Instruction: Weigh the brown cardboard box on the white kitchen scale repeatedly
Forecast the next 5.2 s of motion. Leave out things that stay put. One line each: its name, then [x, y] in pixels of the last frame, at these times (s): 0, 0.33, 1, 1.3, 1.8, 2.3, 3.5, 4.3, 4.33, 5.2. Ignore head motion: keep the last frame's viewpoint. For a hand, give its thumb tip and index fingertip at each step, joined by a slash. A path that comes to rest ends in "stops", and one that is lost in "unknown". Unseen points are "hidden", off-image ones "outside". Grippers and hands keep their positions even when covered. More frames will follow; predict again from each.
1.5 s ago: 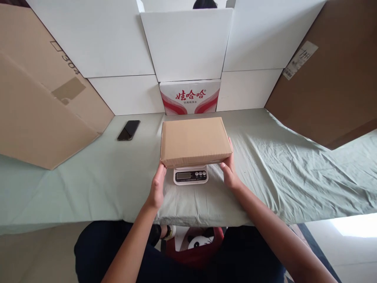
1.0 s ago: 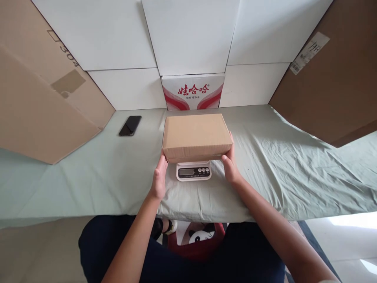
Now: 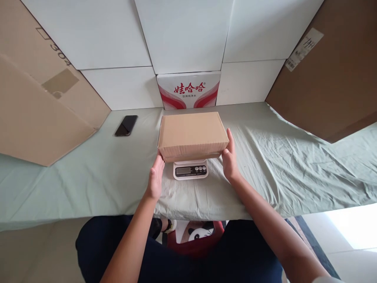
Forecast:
brown cardboard box: [193, 136] [194, 137] [188, 117] [189, 119] [190, 119] [185, 112] [193, 137] stops
left hand: [150, 167]/[164, 147] [159, 167]/[166, 150] [160, 133]/[170, 126] [160, 131]/[169, 126] [157, 130]/[168, 126] [158, 143]/[160, 127] [159, 169]/[160, 149] [156, 168]/[156, 147] stops
right hand: [224, 149]/[228, 130] [221, 151]/[224, 131] [207, 123]/[212, 110] [208, 122]/[211, 111] [207, 124]/[210, 112] [203, 131]/[215, 108] [214, 152]/[225, 130] [220, 149]/[229, 129] [220, 149]/[229, 129] [219, 149]/[225, 129]

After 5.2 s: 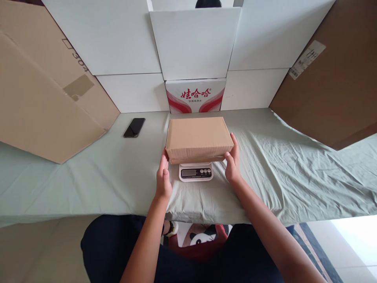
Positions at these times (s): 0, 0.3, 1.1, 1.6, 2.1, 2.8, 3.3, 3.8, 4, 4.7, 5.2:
brown cardboard box: [199, 140] [199, 140] [196, 110] [193, 122] [192, 122] [192, 122] [193, 122] [193, 119] [196, 135] [197, 139] [197, 139]
left hand: [164, 168]/[164, 149] [165, 169]/[164, 149] [164, 130]/[171, 119] [166, 131]/[173, 126] [160, 130]/[166, 126] [161, 130]/[167, 126] [166, 131]/[173, 127] [167, 142]/[168, 128] [166, 163]/[167, 145] [163, 165]/[168, 150] [162, 165]/[167, 151]
right hand: [225, 152]/[231, 134] [225, 152]/[229, 134] [219, 124]/[226, 105] [211, 126]/[214, 115] [215, 126]/[221, 115] [216, 125]/[220, 117] [212, 126]/[214, 115] [213, 136]/[224, 116] [218, 152]/[229, 130] [230, 147]/[227, 134] [231, 144]/[226, 134]

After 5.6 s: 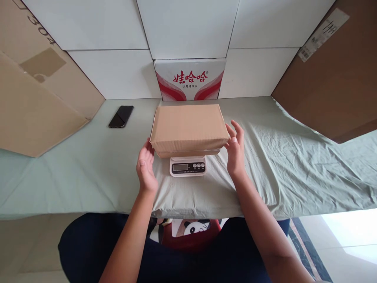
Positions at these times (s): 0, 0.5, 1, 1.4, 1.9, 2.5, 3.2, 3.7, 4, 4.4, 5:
brown cardboard box: [189, 130] [189, 130] [188, 130] [189, 130] [190, 125] [186, 110] [186, 111] [185, 105] [190, 115] [188, 131] [190, 130]
left hand: [138, 160]/[148, 140] [144, 160]/[155, 142] [149, 158]/[157, 141] [148, 159]/[159, 141] [154, 158]/[159, 136] [151, 120]/[165, 118] [150, 118]/[162, 116] [158, 127]/[161, 116] [160, 151]/[162, 130] [152, 159]/[156, 139] [149, 156]/[157, 141]
right hand: [232, 136]/[231, 122] [227, 137]/[222, 124] [231, 135]/[221, 124] [241, 133]/[221, 126] [224, 136]/[226, 113] [208, 115]/[211, 102] unknown

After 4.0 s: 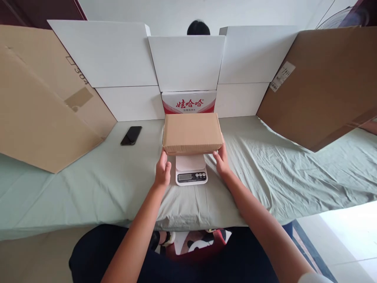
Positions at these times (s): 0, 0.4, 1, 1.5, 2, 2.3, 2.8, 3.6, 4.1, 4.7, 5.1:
brown cardboard box: [192, 134] [191, 145] [192, 145] [192, 146] [191, 146] [187, 126] [188, 130] [188, 131] [188, 131] [186, 127] [192, 143]
left hand: [169, 162]/[169, 145] [163, 170]/[164, 154] [160, 167]/[164, 155] [159, 168]/[163, 156] [160, 168]/[165, 157] [161, 144]/[167, 139] [166, 139]/[171, 140] [162, 138]/[166, 135] [165, 139]/[168, 135] [164, 143]/[165, 135] [164, 172]/[163, 155]
right hand: [213, 152]/[218, 135] [214, 160]/[216, 142] [218, 157]/[221, 141] [217, 157]/[215, 143] [215, 156]/[217, 140] [210, 134]/[211, 120] unknown

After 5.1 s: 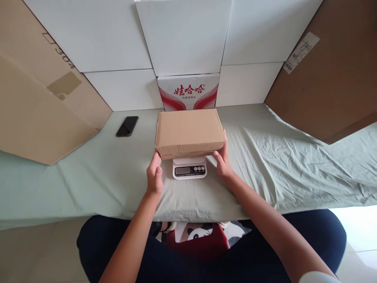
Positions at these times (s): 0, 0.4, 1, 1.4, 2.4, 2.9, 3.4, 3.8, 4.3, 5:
brown cardboard box: [190, 134] [189, 138] [191, 138] [190, 137] [190, 131] [188, 116] [187, 118] stops
left hand: [159, 165]/[159, 147] [156, 168]/[158, 151] [158, 168]/[159, 150] [149, 169]/[153, 149] [155, 160]/[161, 145] [164, 127]/[169, 127] [164, 128]/[170, 128] [157, 128]/[159, 125] [159, 127]/[163, 124] [162, 127]/[166, 124]
right hand: [213, 151]/[220, 130] [214, 157]/[220, 135] [214, 153]/[221, 133] [219, 152]/[226, 132] [217, 146]/[223, 125] [206, 123]/[209, 114] [206, 122]/[208, 112] [211, 121]/[214, 112] [209, 121]/[210, 113] [209, 121]/[208, 114]

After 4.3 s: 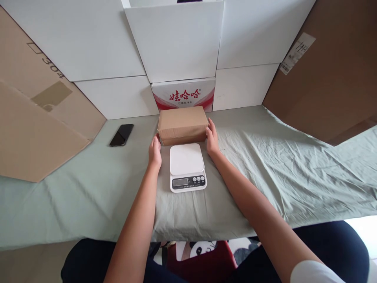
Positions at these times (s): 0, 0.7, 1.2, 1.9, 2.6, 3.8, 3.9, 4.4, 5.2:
brown cardboard box: [183, 126] [183, 126] [180, 119] [187, 147] [187, 147] [186, 122] [186, 121] [184, 125] [183, 123]
left hand: [154, 135]/[159, 131] [157, 135]/[161, 131] [158, 143]/[158, 130] [159, 182]/[156, 161] [155, 181]/[151, 159] [167, 140]/[168, 136] [167, 140]/[168, 136] [151, 139]/[146, 133] [166, 142]/[165, 129]
right hand: [206, 127]/[207, 118] [206, 127]/[205, 119] [206, 131]/[211, 114] [214, 165]/[223, 143] [221, 163]/[229, 140] [205, 129]/[208, 116] [205, 129]/[208, 116] [215, 125]/[223, 115] [203, 130]/[210, 114]

